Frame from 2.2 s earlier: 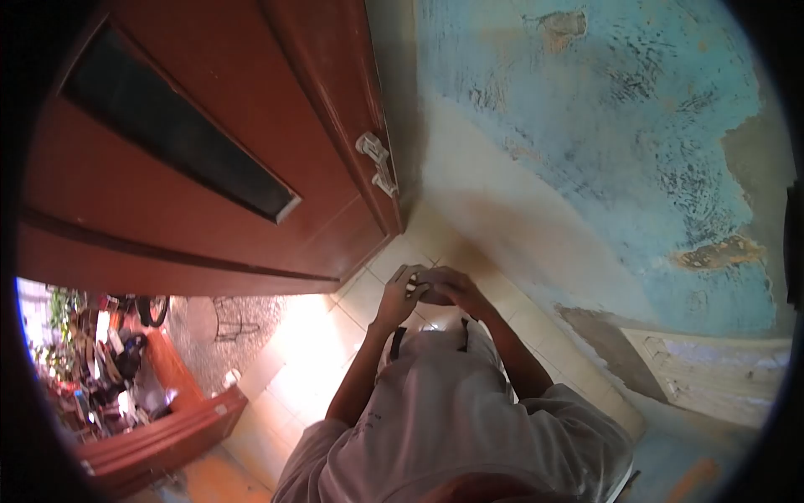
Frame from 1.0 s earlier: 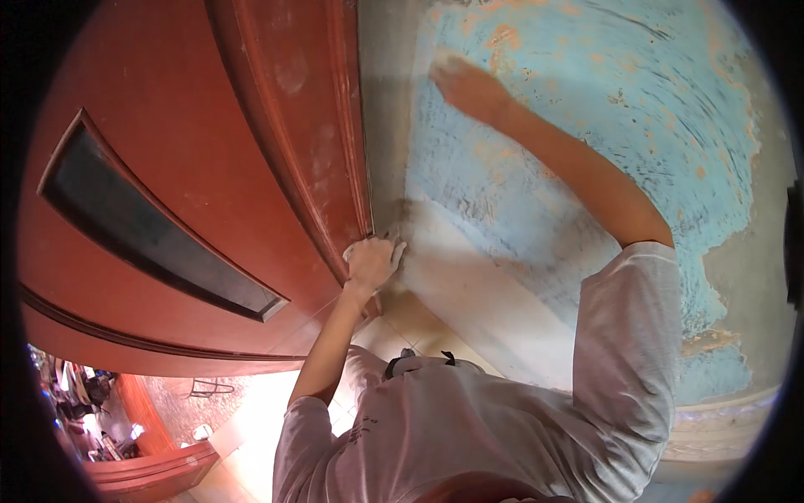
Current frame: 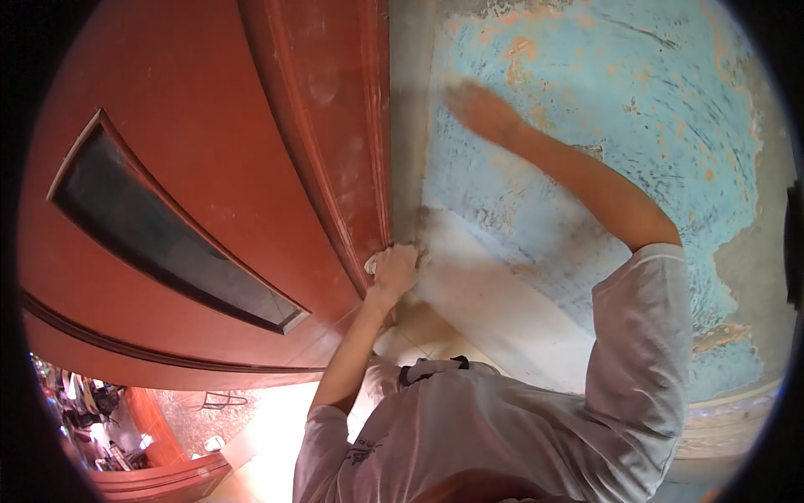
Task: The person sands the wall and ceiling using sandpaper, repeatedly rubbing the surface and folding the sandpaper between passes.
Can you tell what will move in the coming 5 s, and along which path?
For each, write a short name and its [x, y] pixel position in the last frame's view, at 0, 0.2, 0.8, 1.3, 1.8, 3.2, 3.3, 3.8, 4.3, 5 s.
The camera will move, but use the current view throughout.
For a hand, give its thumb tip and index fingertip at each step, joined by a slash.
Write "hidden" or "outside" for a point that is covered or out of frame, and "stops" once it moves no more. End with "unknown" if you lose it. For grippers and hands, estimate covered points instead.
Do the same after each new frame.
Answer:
folded sandpaper sheet: [456, 89] [454, 64] [460, 102] [464, 32] [460, 102] [455, 99] [460, 32] [424, 258] [454, 324] [413, 402]
left hand: [423, 254]/[412, 249] [429, 247]/[424, 245] [425, 247]/[416, 246] [421, 249]/[415, 245] [422, 250]/[416, 243] [419, 251]/[417, 243] [419, 249]/[417, 241] [425, 289]/[424, 277] [447, 330]/[435, 324] [413, 410]/[416, 393]
right hand: [464, 111]/[450, 97] [468, 92]/[453, 80] [468, 120]/[449, 104] [472, 70]/[454, 54] [474, 119]/[456, 108] [463, 114]/[457, 112] [474, 69]/[470, 68] [426, 268]/[416, 255] [464, 334]/[459, 327] [428, 408]/[433, 410]

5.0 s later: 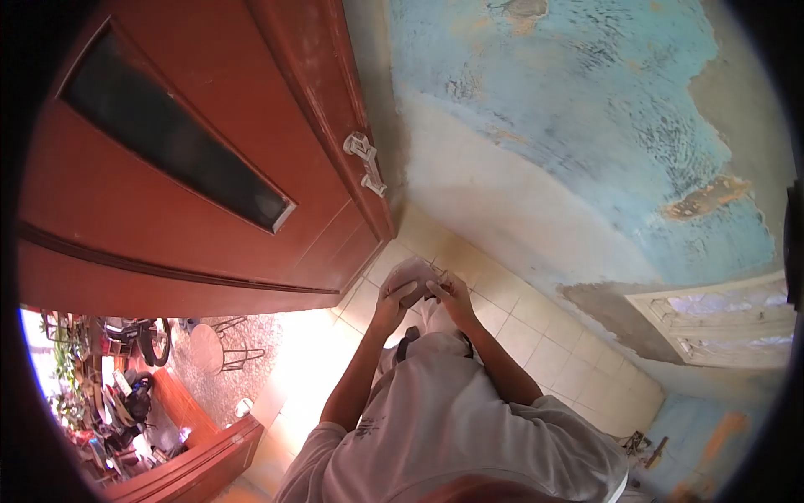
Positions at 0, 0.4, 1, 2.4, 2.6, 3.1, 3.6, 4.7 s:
folded sandpaper sheet: [412, 278] [430, 296] [519, 242] outside outside outside outside outside
left hand: [413, 285]/[414, 267] [426, 306]/[430, 293] [521, 238]/[521, 230] outside outside outside outside outside
right hand: [429, 283]/[435, 287] [447, 299]/[450, 301] [531, 246]/[532, 247] [477, 67]/[514, 45] [478, 66]/[517, 46] [473, 69]/[514, 49] [477, 74]/[514, 54] [475, 77]/[510, 55]

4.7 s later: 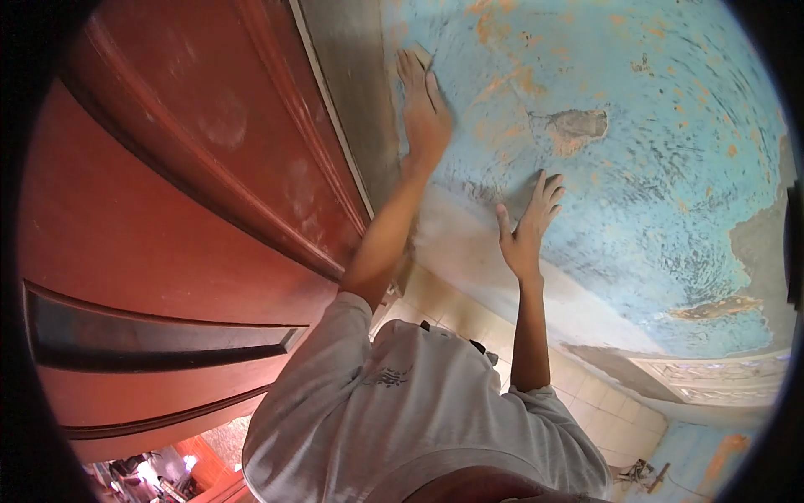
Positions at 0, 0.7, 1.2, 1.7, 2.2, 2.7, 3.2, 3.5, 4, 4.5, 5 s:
folded sandpaper sheet: [413, 63] [395, 30] [397, 2] [410, 30] [422, 80] [413, 75] [397, 20] [421, 122] [474, 277] [522, 314] [582, 339]
left hand: [434, 79]/[409, 53] [433, 44]/[403, 23] [438, 12]/outside [444, 48]/[414, 23] [452, 82]/[422, 60] [434, 81]/[412, 59] [426, 28]/[404, 2] [434, 132]/[424, 108] [470, 272]/[472, 261] [517, 316]/[517, 294] [569, 339]/[572, 318]
right hand: [502, 204]/[545, 175] [505, 210]/[545, 178] [509, 211]/[546, 181] [512, 218]/[546, 185] [514, 225]/[544, 191] [516, 233]/[541, 196] [510, 232]/[541, 197] [499, 229]/[533, 196] [485, 279]/[484, 272] [532, 313]/[522, 307] [587, 339]/[581, 331]

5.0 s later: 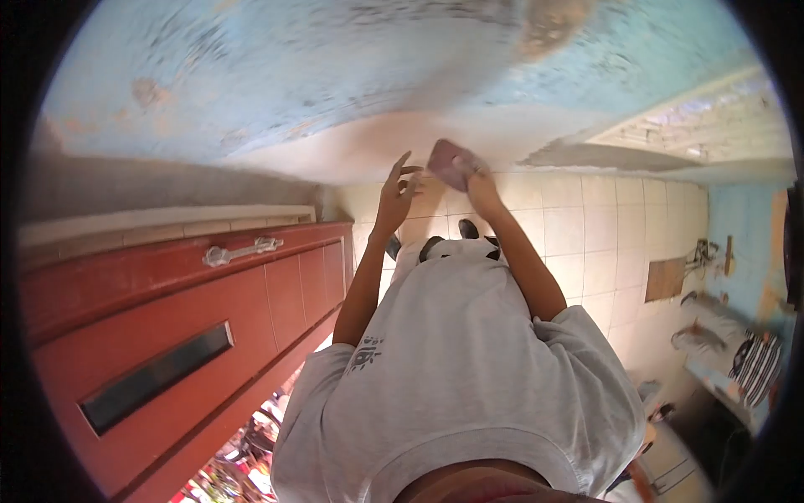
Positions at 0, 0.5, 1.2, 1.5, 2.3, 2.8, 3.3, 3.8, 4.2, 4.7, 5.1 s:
folded sandpaper sheet: [451, 165] [520, 103] [594, 109] [566, 102] [557, 107] [562, 103] [579, 106] [572, 110] [521, 103] [489, 103] [423, 108]
left hand: [417, 178]/[409, 153] [420, 137]/[402, 129] [419, 132]/[396, 124] [436, 125]/[412, 117] [455, 108]/[427, 102] [445, 84]/[459, 90] [436, 81]/[456, 82] [435, 85]/[441, 87] [414, 119]/[406, 116] [351, 171]/[351, 164] [322, 183]/[327, 171]
right hand: [453, 161]/[448, 155] [510, 110]/[530, 104] [593, 106]/[600, 105] [556, 110]/[570, 100] [552, 109]/[569, 103] [558, 103]/[578, 102] [575, 103]/[586, 99] [575, 106]/[579, 106] [507, 106]/[518, 101] [483, 102]/[498, 97] [427, 111]/[443, 101]

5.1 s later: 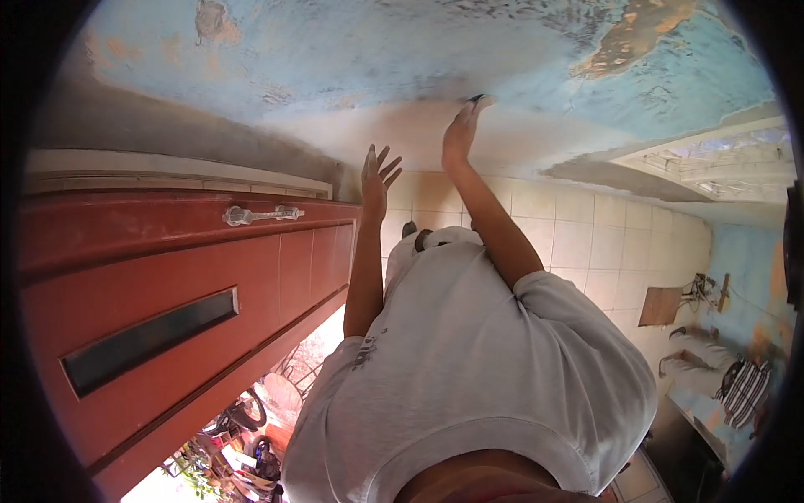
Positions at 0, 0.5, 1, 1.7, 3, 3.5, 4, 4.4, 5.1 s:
folded sandpaper sheet: [477, 101] [474, 103] [506, 109] [471, 109] [564, 124] [553, 123] [541, 119] [555, 121] [524, 151]
left hand: [368, 155]/[371, 145] [333, 143]/[339, 130] [321, 128]/[321, 117] [348, 118]/[339, 108] [433, 106]/[414, 104] [431, 107]/[414, 104] [436, 111]/[416, 107] [458, 117]/[438, 108] [512, 148]/[512, 147]
right hand: [482, 104]/[496, 98] [476, 101]/[498, 99] [491, 106]/[505, 104] [462, 107]/[494, 105] [532, 125]/[562, 115] [533, 125]/[560, 116] [525, 128]/[551, 115] [535, 124]/[566, 117] [538, 153]/[527, 143]

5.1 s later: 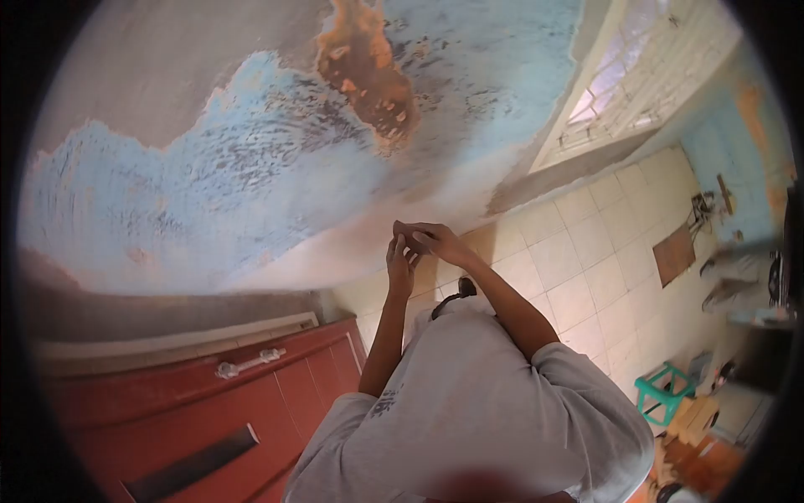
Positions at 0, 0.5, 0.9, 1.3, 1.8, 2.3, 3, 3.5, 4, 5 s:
folded sandpaper sheet: [410, 235] [421, 286] [438, 336] [465, 356] [531, 264] [495, 236] [406, 197] [416, 186] [422, 181] [397, 190]
left hand: [400, 237]/[405, 234] [418, 280]/[401, 269] [439, 346]/[429, 329] [472, 366]/[464, 352] [538, 270]/[525, 256] [485, 234]/[479, 227] [417, 186]/[411, 187] [427, 178]/[410, 189] [423, 181]/[408, 188] [405, 186]/[394, 192]
right hand: [415, 234]/[406, 228] [423, 268]/[418, 264] [444, 321]/[444, 315] [473, 339]/[474, 333] [540, 251]/[540, 248] [529, 222]/[524, 219] [516, 166]/[528, 136] [511, 165]/[529, 130] [498, 170]/[527, 134] [494, 173]/[522, 136]

